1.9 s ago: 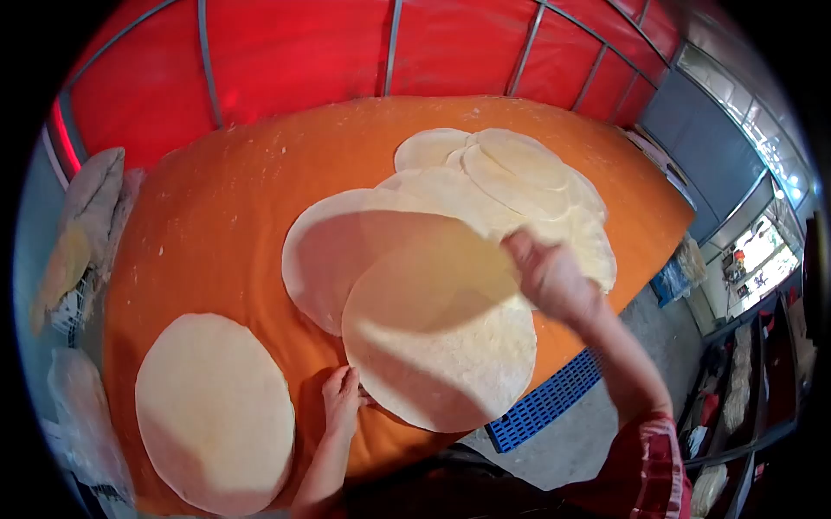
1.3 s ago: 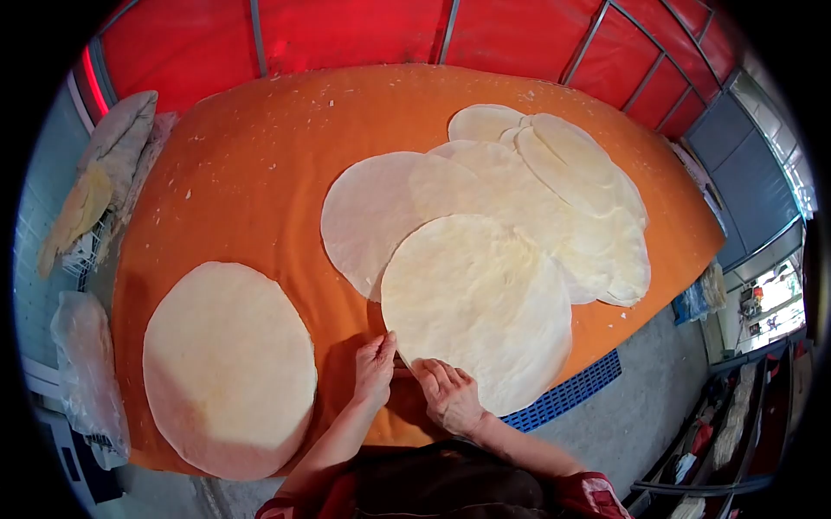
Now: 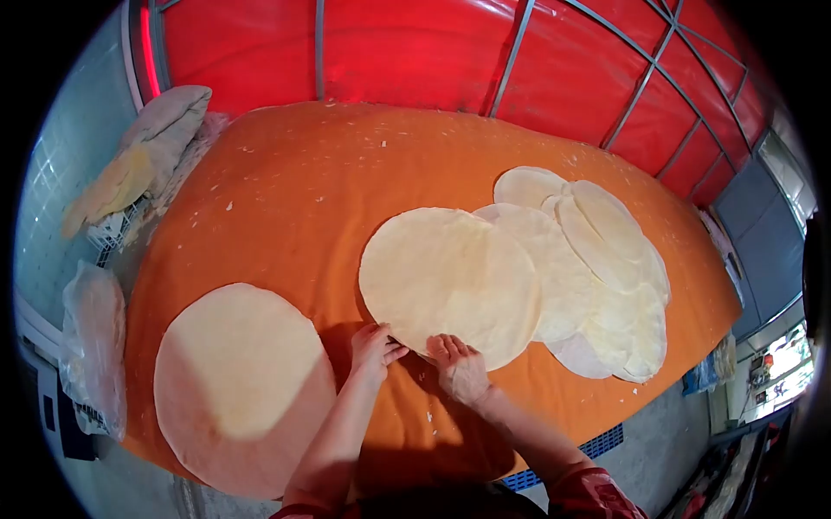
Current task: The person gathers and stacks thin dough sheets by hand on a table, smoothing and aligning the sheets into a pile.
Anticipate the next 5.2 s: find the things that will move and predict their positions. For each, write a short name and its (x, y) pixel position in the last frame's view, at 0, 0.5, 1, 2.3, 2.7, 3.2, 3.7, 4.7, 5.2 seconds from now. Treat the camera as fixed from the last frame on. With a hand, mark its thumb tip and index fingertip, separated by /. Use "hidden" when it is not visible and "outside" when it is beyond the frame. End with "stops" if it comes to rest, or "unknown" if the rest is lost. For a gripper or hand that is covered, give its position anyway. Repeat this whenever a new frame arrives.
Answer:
stack of round dough sheets: (449, 285) (542, 172) (527, 253) (472, 348) (470, 344) (268, 357) (233, 409) (267, 385) (267, 385)
left hand: (389, 322)/(391, 325) (432, 314)/(432, 315) (478, 296)/(473, 294) (398, 358)/(390, 350) (397, 357)/(383, 356) (171, 398)/(161, 392) (209, 473)/(200, 475) (503, 427)/(502, 410) (627, 322)/(624, 319)
right hand: (440, 362)/(439, 339) (594, 160)/(593, 157) (527, 305)/(527, 296) (563, 339)/(559, 335) (551, 345)/(557, 343) (387, 317)/(394, 285) (296, 348)/(303, 317) (581, 471)/(582, 459) (666, 420)/(667, 410)

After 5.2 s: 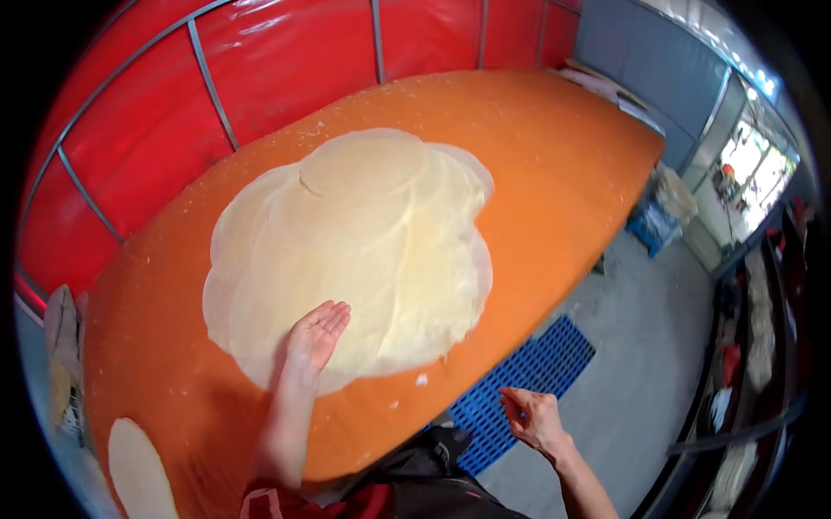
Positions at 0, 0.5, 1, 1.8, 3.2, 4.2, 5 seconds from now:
stack of round dough sheets: (364, 166) (364, 166) (361, 170) (330, 206) (311, 223) (278, 108) (307, 217)
left hand: (325, 309)/(332, 303) (327, 237)/(325, 241) (317, 257)/(318, 257) (299, 247)/(308, 250) (258, 285)/(261, 292) (273, 268)/(268, 272) (262, 242)/(271, 238)
right hand: (512, 405)/(503, 390) (454, 223)/(448, 211) (400, 171)/(393, 170) (345, 251)/(337, 229) (337, 234)/(323, 234) (299, 86)/(295, 86) (317, 239)/(318, 235)

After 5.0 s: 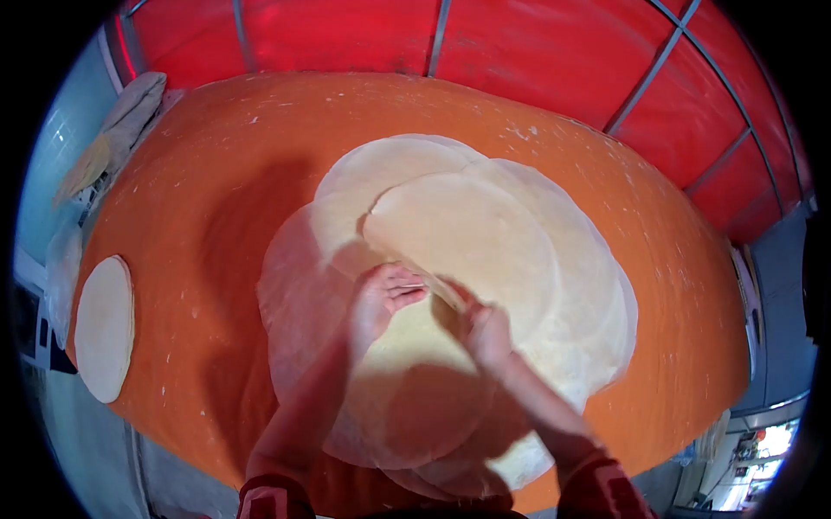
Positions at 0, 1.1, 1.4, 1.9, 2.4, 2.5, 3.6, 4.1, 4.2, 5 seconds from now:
stack of round dough sheets: (461, 253) (509, 132) (514, 197) (538, 225) (531, 230) (529, 228) (409, 213) (577, 103) (604, 120) (557, 247)
left hand: (394, 270)/(409, 273) (402, 252)/(412, 250) (444, 256)/(453, 253) (475, 254)/(497, 260) (499, 260)/(510, 258) (498, 267)/(510, 262) (341, 239)/(359, 236) (465, 289)/(467, 285) (482, 286)/(486, 283) (507, 294)/(508, 269)
right hand: (456, 308)/(459, 298) (587, 158)/(574, 147) (565, 208)/(560, 204) (540, 287)/(539, 267) (517, 282)/(522, 257) (510, 278)/(519, 253) (376, 266)/(383, 241) (638, 96)/(631, 87) (653, 135)/(641, 126) (553, 296)/(553, 281)

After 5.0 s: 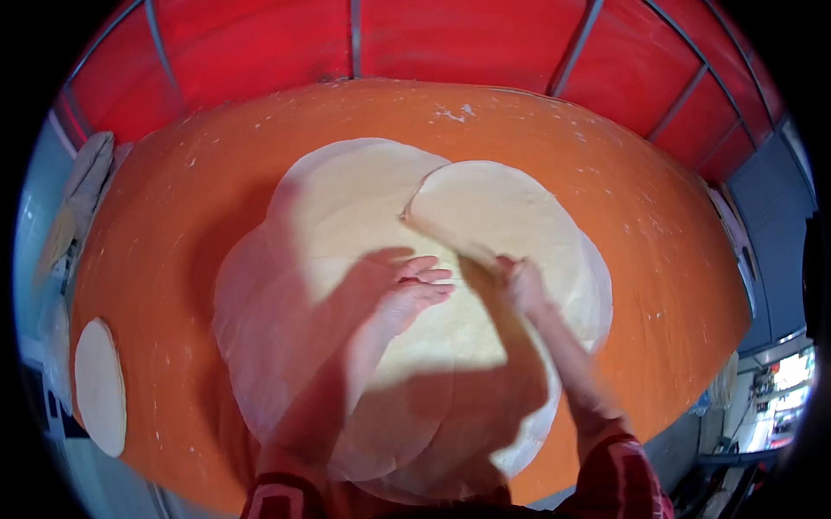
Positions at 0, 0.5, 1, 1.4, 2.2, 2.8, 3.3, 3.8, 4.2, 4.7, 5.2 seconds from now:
stack of round dough sheets: (493, 227) (348, 326) (307, 386) (246, 426) (369, 411) (333, 432) (313, 443) (318, 436) (319, 433) (333, 429) (349, 437)
left hand: (437, 291)/(438, 263) (239, 414)/(244, 408) (228, 421)/(258, 407) (245, 424)/(281, 404) (276, 422)/(275, 429) (273, 477)/(274, 455) (227, 466)/(224, 455) (237, 469)/(240, 461) (227, 449)/(220, 437) (241, 459)/(235, 442) (259, 469)/(243, 459)
right hand: (498, 280)/(496, 264) (402, 393)/(405, 394) (304, 468)/(299, 456) (300, 518)/(295, 515) (473, 365)/(471, 356) (445, 422)/(443, 403) (426, 397)/(425, 385) (423, 382)/(429, 375) (411, 399)/(417, 384) (405, 407)/(419, 394) (432, 417)/(440, 407)

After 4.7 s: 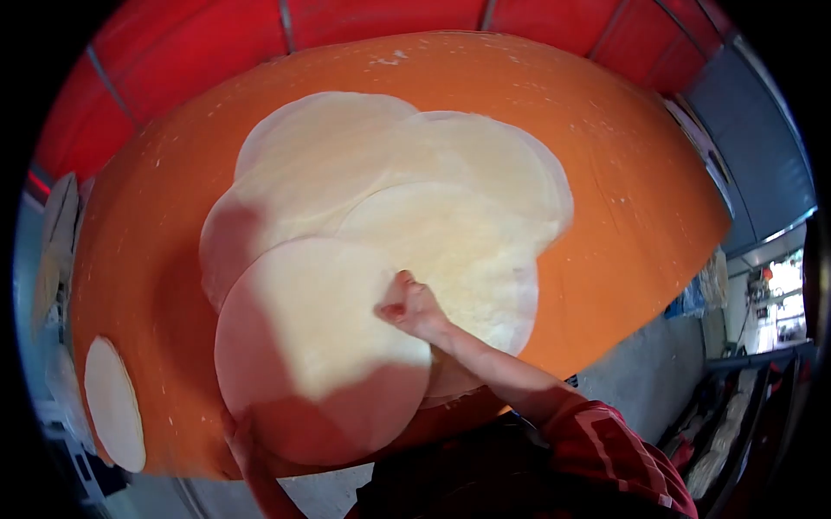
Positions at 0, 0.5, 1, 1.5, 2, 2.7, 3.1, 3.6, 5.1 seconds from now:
stack of round dough sheets: (325, 350) (341, 354) (333, 354) (343, 352) (635, 246) (621, 251) stops
stack of round dough sheets: (448, 266) (448, 266) (448, 266) (448, 266) (448, 266) (448, 266) (422, 300) (416, 295) (386, 303)
left hand: (246, 409)/(239, 396) (263, 411)/(247, 408) (259, 426)/(251, 417) (264, 405)/(252, 390) (601, 243)/(591, 230) (390, 386)/(365, 395) (405, 401)/(394, 391) (397, 388)/(390, 378) (348, 386)/(358, 367)
right hand: (385, 305)/(395, 289) (412, 309)/(419, 301) (384, 299)/(410, 276) (400, 299)/(390, 272) (676, 252)/(674, 244) (568, 248)/(550, 233) (471, 379)/(450, 362) (451, 357)/(429, 345) (397, 403)/(378, 373)

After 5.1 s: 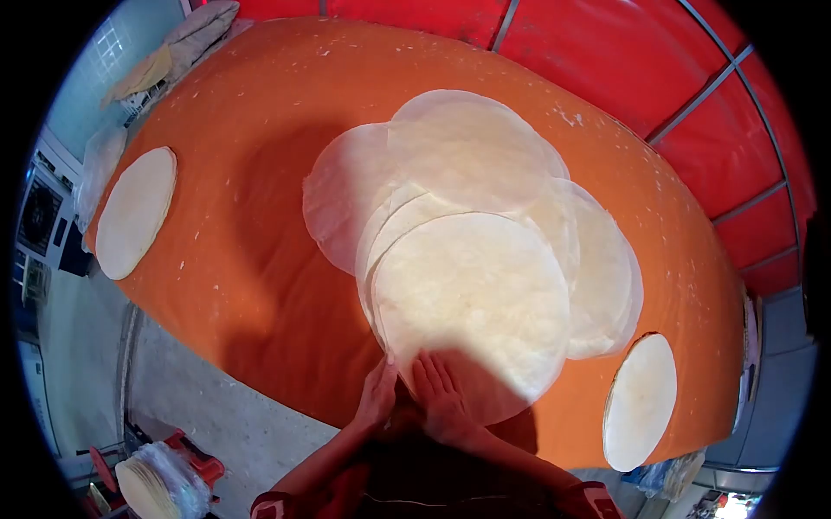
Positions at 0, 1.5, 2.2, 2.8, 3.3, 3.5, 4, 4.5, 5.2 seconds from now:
stack of round dough sheets: (470, 315) (470, 151) (473, 231) (459, 279) (462, 278) (510, 219) (486, 209) (486, 225) (531, 177)
left hand: (389, 358)/(405, 348) (424, 196)/(427, 176) (370, 263)/(386, 265) (399, 319)/(404, 295) (399, 319)/(389, 292) (379, 312)/(357, 290) (422, 289)/(416, 282) (428, 292)/(420, 265) (415, 281)/(407, 264)
right hand: (414, 398)/(419, 364) (435, 186)/(440, 160) (488, 307)/(464, 282) (463, 375)/(465, 349) (460, 362)/(467, 332) (586, 231)/(572, 214) (514, 244)/(512, 246) (470, 294)/(475, 260) (553, 238)/(541, 212)

